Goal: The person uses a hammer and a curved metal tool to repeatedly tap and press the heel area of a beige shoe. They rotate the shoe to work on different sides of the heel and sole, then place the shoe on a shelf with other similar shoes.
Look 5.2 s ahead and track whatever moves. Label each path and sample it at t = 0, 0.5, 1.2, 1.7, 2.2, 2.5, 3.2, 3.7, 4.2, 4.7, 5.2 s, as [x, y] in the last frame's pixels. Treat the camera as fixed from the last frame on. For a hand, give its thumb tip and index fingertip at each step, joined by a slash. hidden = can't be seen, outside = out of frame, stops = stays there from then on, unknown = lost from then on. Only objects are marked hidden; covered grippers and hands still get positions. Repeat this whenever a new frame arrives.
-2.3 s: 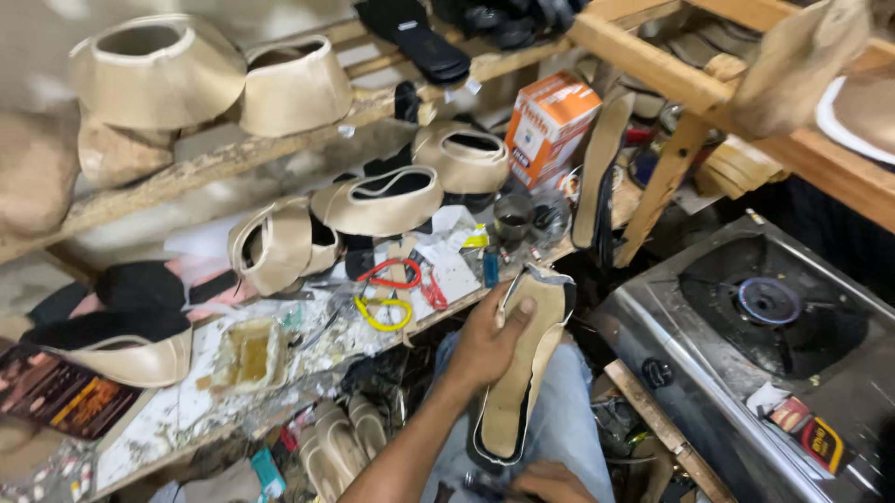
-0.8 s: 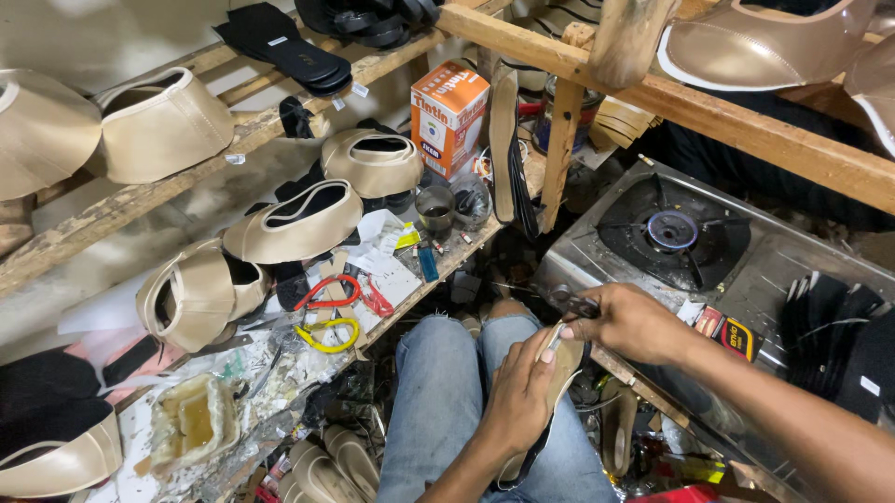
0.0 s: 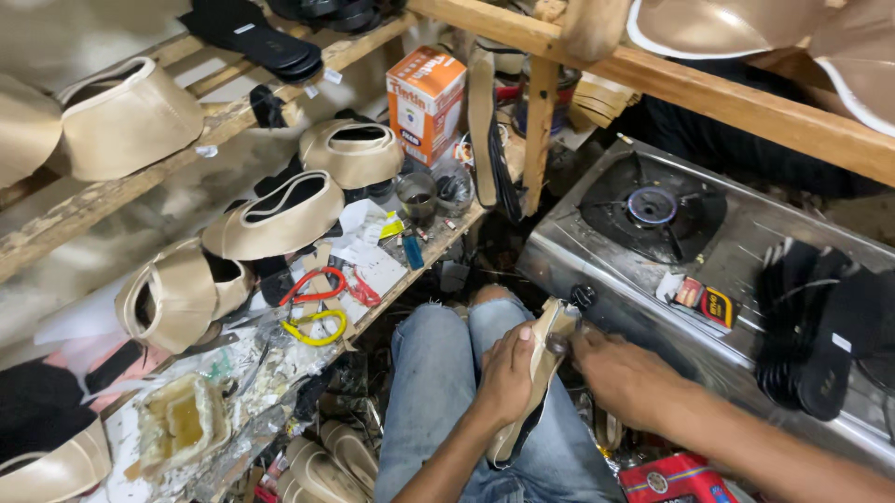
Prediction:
beige shoe on a last: [531, 380] [510, 385] [511, 387] [526, 393] [527, 391] [525, 402] [521, 399] [540, 394] [519, 415] [527, 422] [510, 405]
metal lasting pincers: [564, 341] [540, 346] [536, 343] [544, 338] [557, 338] [547, 346] [555, 349] [568, 355] [572, 363] [574, 389] [500, 496]
left hand: [524, 334]/[538, 324] [509, 339]/[526, 325] [509, 335]/[530, 326] [535, 349]/[527, 323] [538, 338]/[541, 322] [531, 351]/[545, 330] [531, 341]/[546, 332] [558, 365]/[559, 346] [550, 351]/[564, 347] [551, 363]/[562, 360] [505, 350]/[509, 345]
right hand: [587, 372]/[574, 345] [573, 367]/[558, 340] [570, 360]/[557, 339] [581, 362]/[581, 358] [591, 359]/[591, 345] [577, 375]/[567, 366] [575, 377]/[567, 362] [590, 386]/[606, 387] [596, 404]/[592, 379] [591, 416]/[593, 397] [519, 489]/[528, 456]

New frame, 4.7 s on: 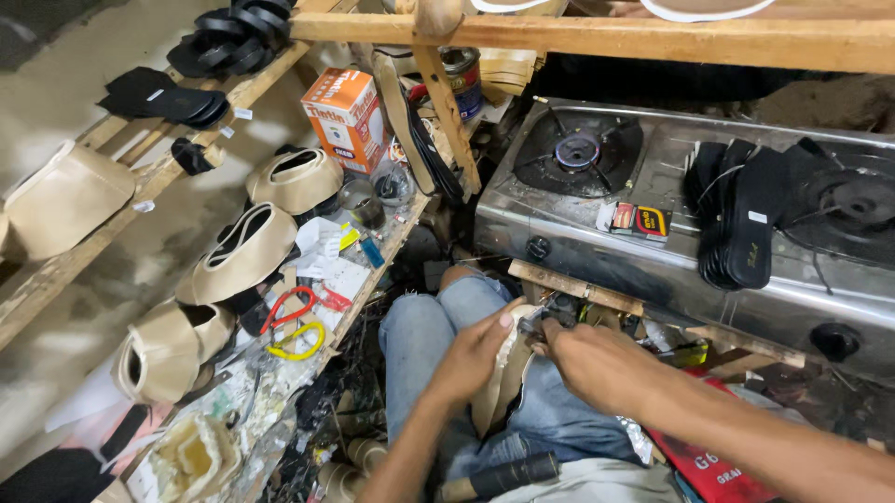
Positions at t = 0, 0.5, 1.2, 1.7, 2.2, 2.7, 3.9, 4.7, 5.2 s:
beige shoe on a last: [503, 374] [483, 362] [457, 334] [461, 329] [469, 343] [474, 339] [408, 304] [438, 328] [440, 337]
metal lasting pincers: [537, 333] [495, 446] hidden hidden hidden hidden hidden [556, 365] [523, 345]
cobbler's hammer: [501, 478] [501, 478] [460, 445] [522, 293] [491, 312] [495, 317] [498, 453] stops
left hand: [509, 315]/[524, 311] [464, 314]/[471, 310] [435, 277]/[445, 272] [408, 282]/[455, 265] [410, 285]/[462, 263] [409, 290]/[461, 271] [405, 302]/[401, 267] [505, 330]/[490, 298] [478, 333]/[469, 302]
right hand: [556, 351]/[557, 335] [510, 435]/[515, 406] [499, 465]/[490, 441] [501, 295]/[510, 333] [512, 328]/[511, 300] [520, 342]/[510, 323] unknown

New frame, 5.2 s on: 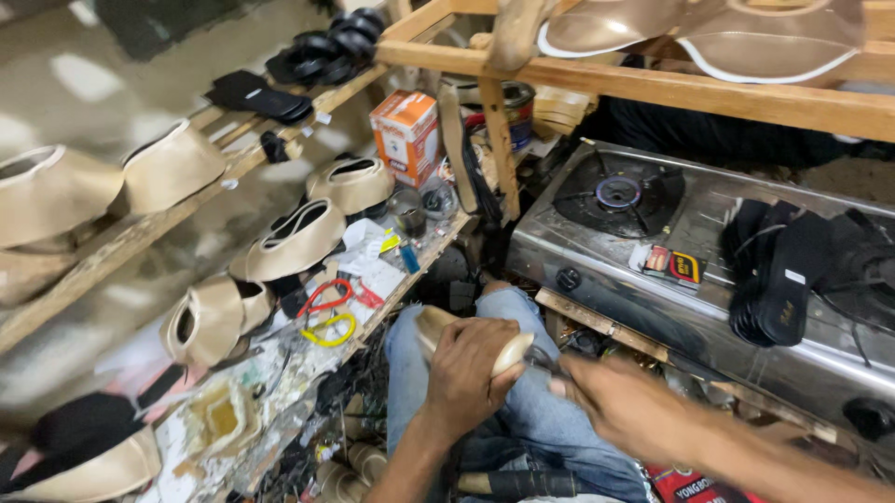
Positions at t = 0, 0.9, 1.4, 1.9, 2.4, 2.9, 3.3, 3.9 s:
beige shoe on a last: [468, 342] [389, 330] [482, 370] [481, 346] [536, 340] [657, 186] [590, 272] [405, 316]
metal lasting pincers: [545, 365] [456, 287] [616, 366] [582, 378] [565, 391] [547, 403] [532, 413] [511, 414]
left hand: [505, 345]/[500, 315] [394, 336]/[396, 314] [568, 391]/[548, 352] [499, 352]/[493, 327] [459, 258]/[487, 242] [511, 304]/[520, 299] [495, 290]/[487, 263] [360, 274]/[390, 272]
right hand: [561, 387]/[576, 383] [438, 294]/[441, 299] [586, 382]/[582, 383] [557, 407]/[562, 384] [578, 345]/[566, 332] [672, 201]/[670, 173] [619, 247]/[619, 238] [512, 414]/[513, 397]

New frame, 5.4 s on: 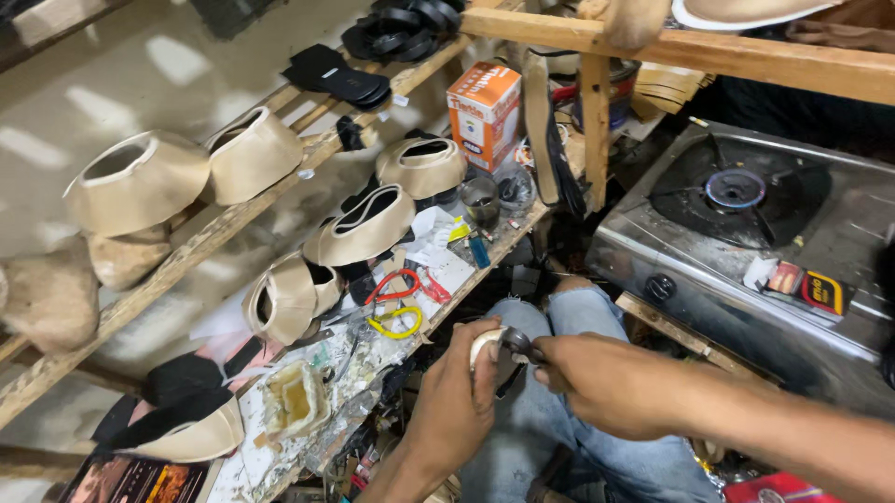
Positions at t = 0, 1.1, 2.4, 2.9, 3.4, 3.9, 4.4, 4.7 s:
beige shoe on a last: [495, 361] [487, 358] [510, 350] [511, 347] [509, 351] [507, 366] [577, 355] [587, 369]
metal lasting pincers: [523, 348] [507, 345] [496, 395] [502, 407] [501, 343] [436, 252] stops
cobbler's hammer: [557, 488] [557, 488] [557, 488] [557, 488] [557, 488] [581, 464] [603, 443] [657, 393]
left hand: [490, 349]/[493, 326] [483, 335]/[494, 320] [474, 379]/[472, 352] [476, 391]/[472, 364] [488, 394]/[481, 366] [502, 349]/[455, 308] [569, 279]/[575, 283] [559, 284]/[565, 299]
right hand: [552, 382]/[554, 372] [548, 372]/[532, 346] [523, 414]/[513, 392] [523, 418]/[526, 413] [501, 371]/[508, 349] [456, 275]/[453, 253] [609, 408]/[593, 418] [727, 392]/[691, 415]

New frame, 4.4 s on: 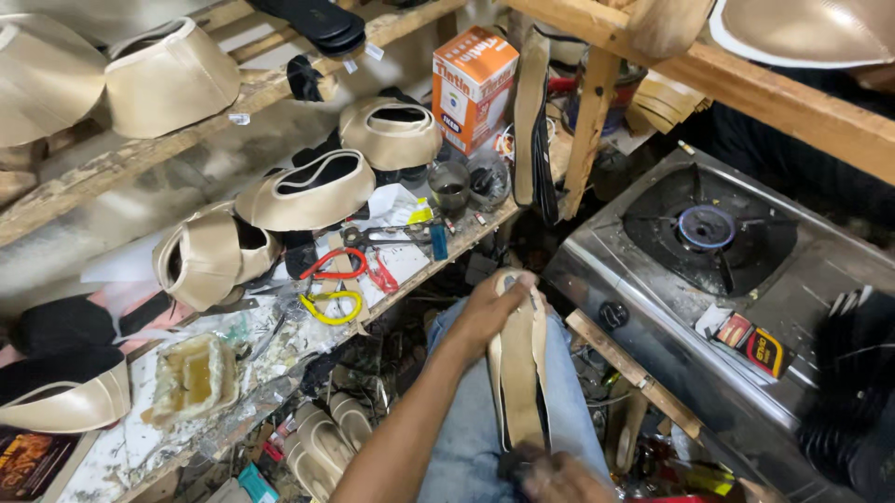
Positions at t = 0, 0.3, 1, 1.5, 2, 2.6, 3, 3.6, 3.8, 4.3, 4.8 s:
beige shoe on a last: [519, 366] [527, 385] [516, 397] [514, 387] [516, 386] [507, 381] [476, 348] [535, 363] [545, 374] [542, 344] [524, 329]
cobbler's hammer: [529, 468] [593, 434] [601, 403] [566, 356] [600, 321] [522, 389] [496, 403] [449, 429] stops
left hand: [527, 288]/[532, 291] [516, 293]/[519, 307] [498, 314]/[510, 319] [495, 322]/[515, 328] [493, 336]/[516, 335] [476, 317]/[527, 328] [546, 401]/[542, 356] [395, 256]/[459, 241] [421, 278]/[456, 273] [543, 382]/[522, 317] [528, 351]/[509, 300]
right hand: [540, 426]/[522, 432] [659, 434]/[619, 451] [592, 387]/[574, 415] [570, 398]/[569, 395] [587, 349]/[580, 364] [560, 437]/[553, 398] [537, 438]/[542, 391] [565, 392]/[572, 368] [595, 382]/[606, 355] [544, 341]/[532, 302] [532, 307]/[549, 256]

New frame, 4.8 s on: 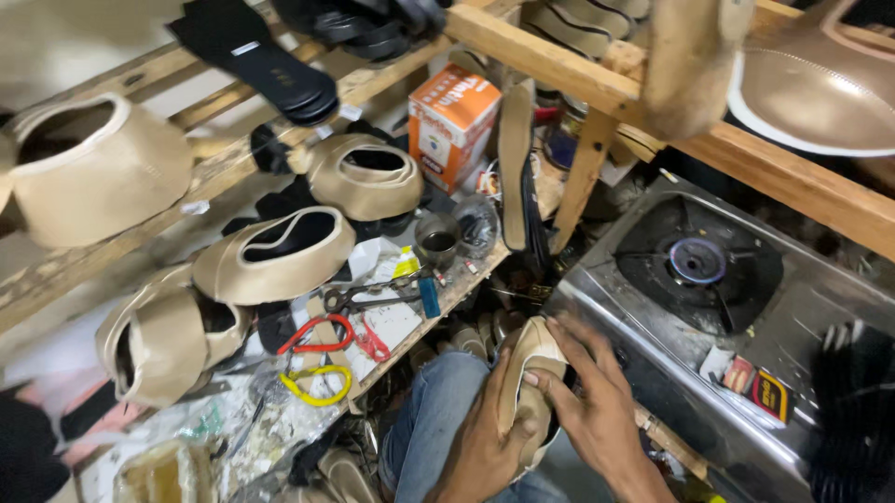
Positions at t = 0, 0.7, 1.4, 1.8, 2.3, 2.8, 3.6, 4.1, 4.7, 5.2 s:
beige shoe on a last: [531, 394] [512, 403] [503, 393] [473, 389] [493, 379] [457, 400] [462, 413] [464, 409] [446, 391] [460, 388]
metal lasting pincers: [368, 295] [368, 295] [368, 295] [368, 295] [368, 295] [368, 295] [368, 295] [345, 300] [509, 372] [475, 413]
left hand: [536, 415]/[508, 354] [492, 383]/[475, 356] [464, 375]/[489, 366] [462, 376]/[465, 361] [484, 399]/[462, 357] [440, 433]/[422, 386] [452, 444]/[419, 388] [471, 441]/[440, 394] [431, 415]/[409, 379] [453, 426]/[437, 378]
right hand: [539, 373]/[553, 318] [528, 391]/[526, 374] [508, 396]/[514, 364] [485, 408]/[495, 345] [525, 418]/[514, 408] outside [551, 467]/[550, 453] [365, 315]/[357, 286] [488, 386]/[495, 365] [509, 438]/[506, 425]

